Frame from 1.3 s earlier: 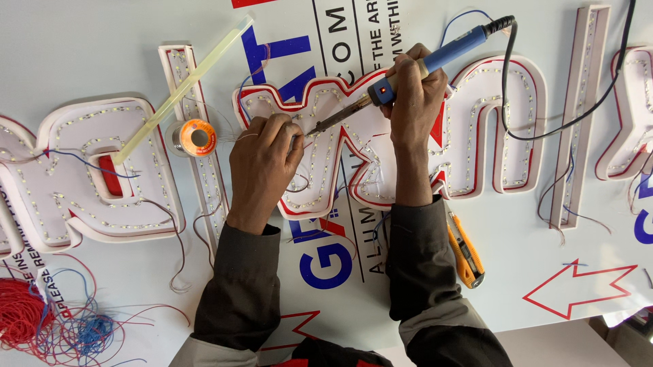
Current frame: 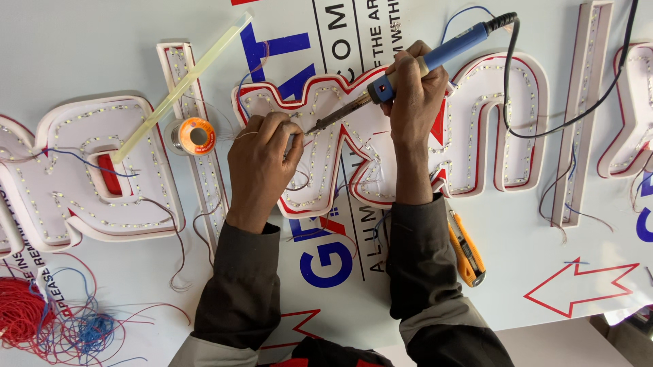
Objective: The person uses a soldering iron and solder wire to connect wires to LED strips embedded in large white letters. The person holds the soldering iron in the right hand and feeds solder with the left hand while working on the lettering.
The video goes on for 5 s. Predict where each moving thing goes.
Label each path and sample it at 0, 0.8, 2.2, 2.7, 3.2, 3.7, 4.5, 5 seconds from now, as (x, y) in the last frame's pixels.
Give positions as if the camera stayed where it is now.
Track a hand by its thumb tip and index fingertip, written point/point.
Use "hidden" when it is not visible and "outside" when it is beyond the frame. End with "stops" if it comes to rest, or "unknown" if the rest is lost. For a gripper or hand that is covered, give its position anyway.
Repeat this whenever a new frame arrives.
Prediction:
blue soldering iron: (398, 81) (395, 80) (396, 84) (395, 82) (403, 83) (410, 76) (403, 76) (398, 73)
thin solder wire: (304, 134) (303, 134) (303, 133) (302, 134) (303, 132) (298, 134) (300, 112) (297, 113)
left hand: (301, 131)/(296, 132) (300, 131)/(295, 133) (298, 132)/(297, 131) (297, 132)/(297, 131) (298, 131)/(299, 128) (308, 153)/(301, 148) (286, 116)/(288, 109) (291, 120)/(290, 115)
right hand: (401, 54)/(394, 78) (400, 56)/(393, 76) (397, 57)/(389, 73) (394, 58)/(387, 72) (403, 57)/(395, 72) (416, 50)/(404, 67) (407, 49)/(394, 63) (400, 51)/(389, 64)

